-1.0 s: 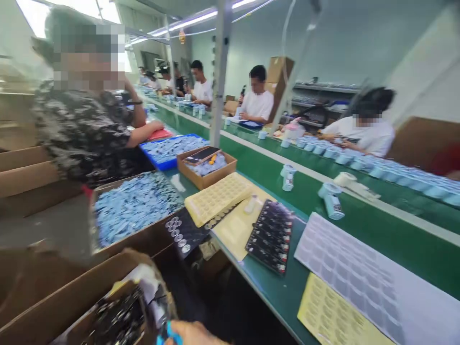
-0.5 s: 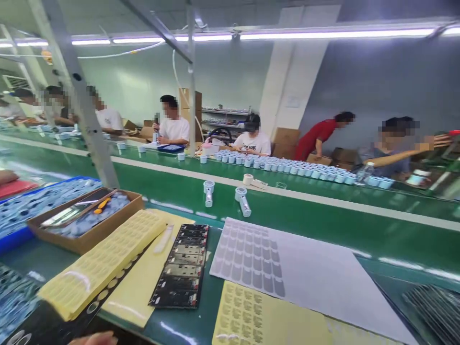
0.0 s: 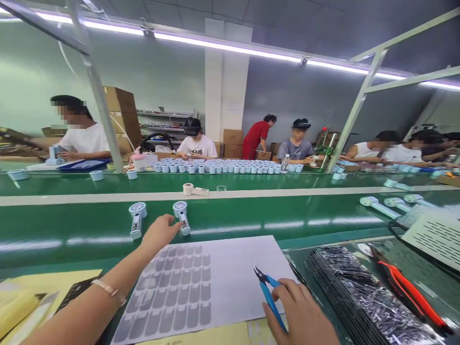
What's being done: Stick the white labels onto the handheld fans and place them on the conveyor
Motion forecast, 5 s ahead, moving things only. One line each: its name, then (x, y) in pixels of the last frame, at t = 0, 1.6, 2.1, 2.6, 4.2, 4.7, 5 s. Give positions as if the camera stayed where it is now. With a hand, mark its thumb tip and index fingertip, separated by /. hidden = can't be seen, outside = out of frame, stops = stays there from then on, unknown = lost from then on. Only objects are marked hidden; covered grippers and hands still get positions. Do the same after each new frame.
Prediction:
light blue handheld fan: (182, 217) (146, 294) (144, 308) (142, 307) hidden (144, 320) (146, 302)
blue-handled cutters: (270, 292) (273, 279) stops
left hand: (180, 223)/(176, 224) (151, 285)/(157, 275) (155, 287)/(153, 289) (155, 290)/(153, 289) unknown
right hand: (268, 297)/(271, 299) (167, 303)/(181, 272) (145, 338)/(160, 299) (145, 344)/(154, 305) outside outside outside

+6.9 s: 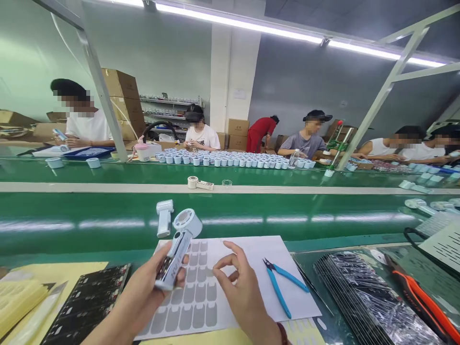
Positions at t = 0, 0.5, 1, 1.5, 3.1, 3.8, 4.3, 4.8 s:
light blue handheld fan: (178, 248) (139, 333) (136, 334) hidden (154, 333) (159, 311) (161, 224) (165, 217)
left hand: (175, 244)/(186, 246) (163, 298)/(160, 297) (160, 304)/(157, 301) unknown
right hand: (216, 272)/(221, 245) outside/(166, 305) outside/(159, 309) outside/(178, 285) outside (170, 339)/outside unknown

